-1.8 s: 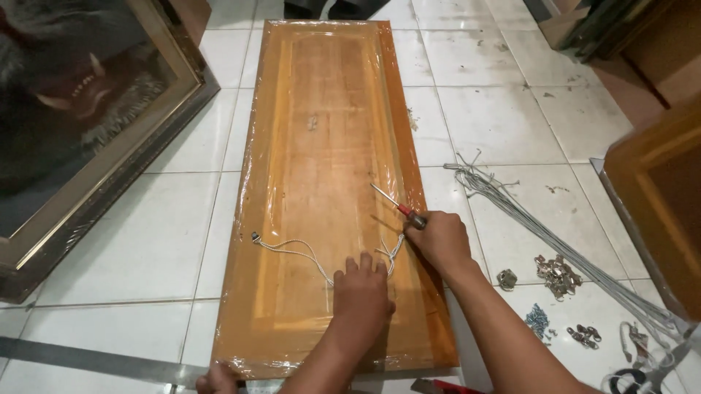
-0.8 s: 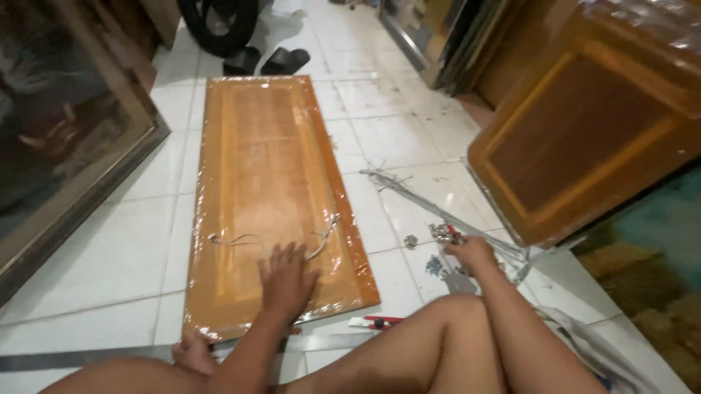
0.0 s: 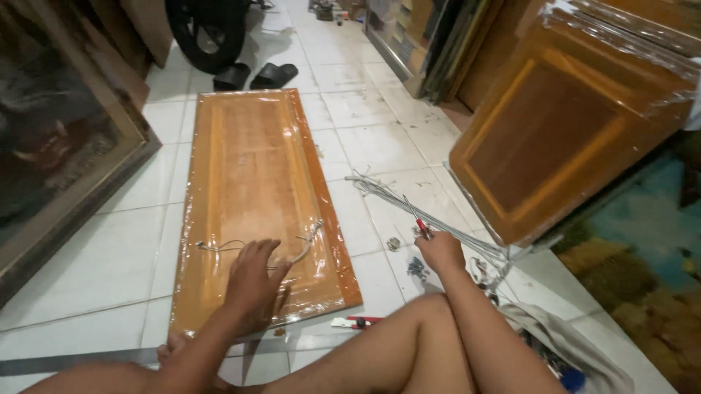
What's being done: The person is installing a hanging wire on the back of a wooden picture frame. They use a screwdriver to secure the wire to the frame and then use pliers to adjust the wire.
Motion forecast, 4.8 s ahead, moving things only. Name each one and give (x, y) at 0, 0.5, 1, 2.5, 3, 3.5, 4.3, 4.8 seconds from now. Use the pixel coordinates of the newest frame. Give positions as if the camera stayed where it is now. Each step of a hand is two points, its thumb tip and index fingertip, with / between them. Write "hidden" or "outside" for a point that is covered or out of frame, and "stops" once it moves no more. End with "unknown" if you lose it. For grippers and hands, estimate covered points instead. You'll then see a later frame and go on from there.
plastic-wrapped wooden picture frame: (259, 208) (268, 207) (266, 203) (258, 201) (220, 197) stops
red-handled screwdriver: (422, 225) (337, 238) (347, 215) (329, 214) (222, 226) (205, 228) (206, 228) (197, 231)
white hanging cord with metal hangers: (294, 258) (294, 258) (294, 258) (294, 258) (294, 258) (276, 251) (274, 251) (268, 251)
left hand: (287, 264)/(278, 243) (209, 274)/(178, 278) (206, 259)/(181, 273) (260, 260)/(234, 248) (255, 285)/(249, 249) (266, 295)/(259, 250) (253, 298)/(258, 254) (244, 293)/(252, 255)
right hand: (418, 242)/(423, 245) (341, 254)/(355, 259) (339, 232)/(344, 234) (317, 220)/(329, 213) (228, 208)/(227, 208) (206, 213)/(210, 207) (203, 215)/(215, 211) (193, 225)/(205, 222)

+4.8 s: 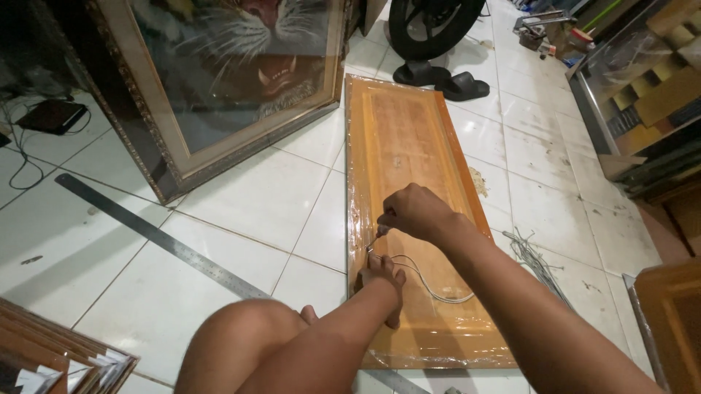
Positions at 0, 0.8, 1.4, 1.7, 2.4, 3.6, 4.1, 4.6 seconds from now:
left hand: (387, 313)/(403, 274) (391, 304)/(404, 277) (389, 318)/(402, 275) (385, 318)/(402, 277) (385, 324)/(401, 275) stops
right hand: (383, 226)/(390, 226) (377, 211)/(406, 207) (392, 229)/(383, 225) (388, 221)/(370, 220) (383, 228)/(385, 218) (383, 226)/(380, 224) (366, 239)/(371, 163) (384, 214)/(395, 222)

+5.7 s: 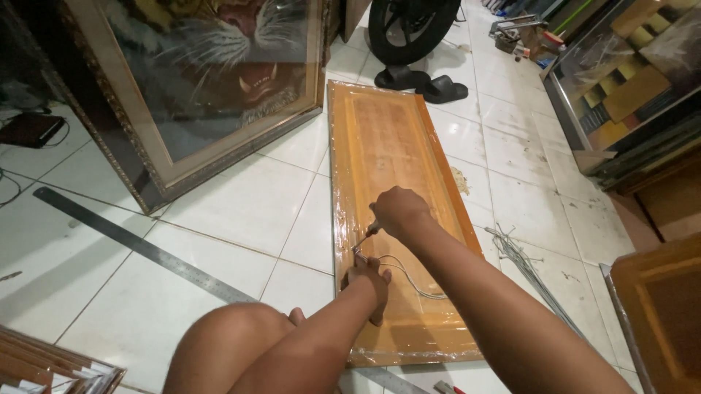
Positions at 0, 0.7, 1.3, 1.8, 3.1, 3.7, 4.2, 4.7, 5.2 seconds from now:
red-handled screwdriver: (370, 232) (362, 227) (364, 229) (358, 237) (360, 235) (362, 231) (356, 239) (358, 236) (361, 232)
white hanging cord with metal hangers: (409, 280) (410, 279) (410, 278) (408, 279) (409, 278) (411, 279) (390, 262) (410, 279) (412, 279)
left hand: (372, 321)/(389, 275) (377, 319)/(390, 272) (374, 322)/(388, 274) (376, 320)/(388, 273) (387, 303)/(385, 277) (380, 301)/(386, 278) (385, 305)/(386, 276) (379, 315)/(384, 277) (381, 312)/(383, 276)
right hand: (383, 221)/(387, 220) (355, 243)/(342, 171) (369, 217)/(368, 214) (343, 242)/(345, 172) (341, 206)/(370, 204) (368, 227)/(359, 221) (334, 207)/(367, 206) (358, 234)/(352, 230) (343, 208)/(372, 212)

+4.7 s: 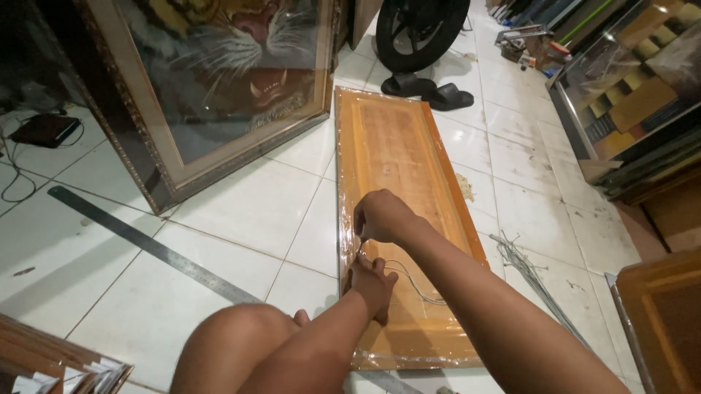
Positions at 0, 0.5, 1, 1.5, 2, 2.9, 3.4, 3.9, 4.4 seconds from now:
right hand: (363, 238)/(357, 234) (349, 211)/(377, 216) (368, 234)/(363, 227) (348, 250)/(350, 170) (377, 221)/(381, 225) (366, 207)/(392, 223) (373, 228)/(366, 229) (336, 214)/(369, 178) (371, 230)/(367, 225)

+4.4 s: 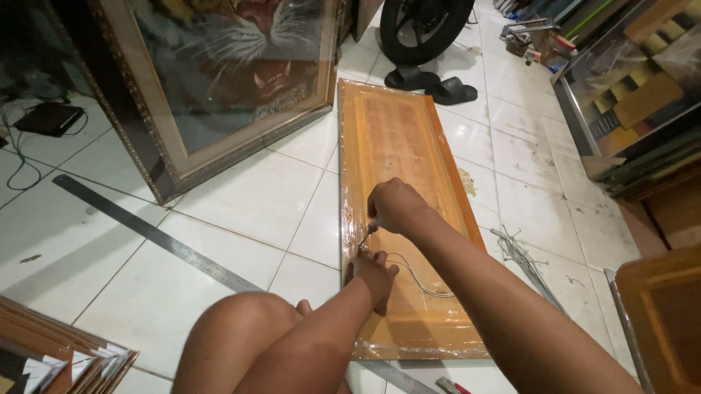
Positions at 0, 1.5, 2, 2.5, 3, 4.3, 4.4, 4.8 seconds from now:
plastic-wrapped wooden picture frame: (403, 205) (403, 205) (403, 205) (415, 215) (426, 215) (418, 222) stops
red-handled screwdriver: (371, 229) (343, 230) (390, 217) (578, 311) (563, 346) (507, 294) (505, 279) (465, 264)
white hanging cord with metal hangers: (416, 278) (462, 270) (415, 284) (415, 284) (415, 284) (415, 284) (415, 284) (421, 293)
left hand: (379, 311)/(388, 275) (376, 292)/(383, 262) (384, 303)/(395, 268) (385, 314)/(395, 265) (399, 298)/(395, 264) (395, 281)/(374, 236) (408, 283)/(391, 239) (422, 276)/(415, 255)
right hand: (375, 221)/(371, 216) (356, 243)/(362, 239) (390, 238)/(402, 237) (563, 329)/(565, 335) (548, 363)/(566, 377) (515, 312)/(507, 311) (504, 297)/(501, 297) (470, 272)/(465, 264)

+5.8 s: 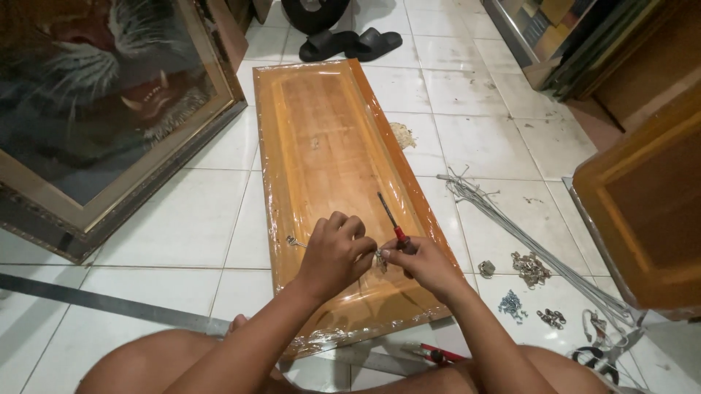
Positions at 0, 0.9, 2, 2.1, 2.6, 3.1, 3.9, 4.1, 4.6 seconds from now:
red-handled screwdriver: (399, 233) (392, 232) (391, 230) (389, 232) (385, 235) (396, 226) (420, 216) (414, 219) (409, 223)
white hanging cord with metal hangers: (379, 258) (364, 256) (371, 251) (371, 250) (366, 256) (371, 241) (363, 233) (382, 235) (378, 236)
left hand: (369, 250)/(367, 250) (365, 242)/(369, 241) (367, 254)/(370, 238) (369, 253)/(373, 238) (358, 249)/(355, 245) (378, 244)/(368, 237) (342, 235)/(315, 226) (378, 239)/(364, 231) (373, 243)/(372, 234)
right hand: (381, 254)/(382, 251) (379, 250)/(382, 253) (377, 243)/(378, 249) (373, 244)/(375, 249) (377, 253)/(374, 254) (382, 239)/(380, 246) (402, 223)/(402, 233) (391, 228)/(392, 235) (383, 239)/(388, 231)

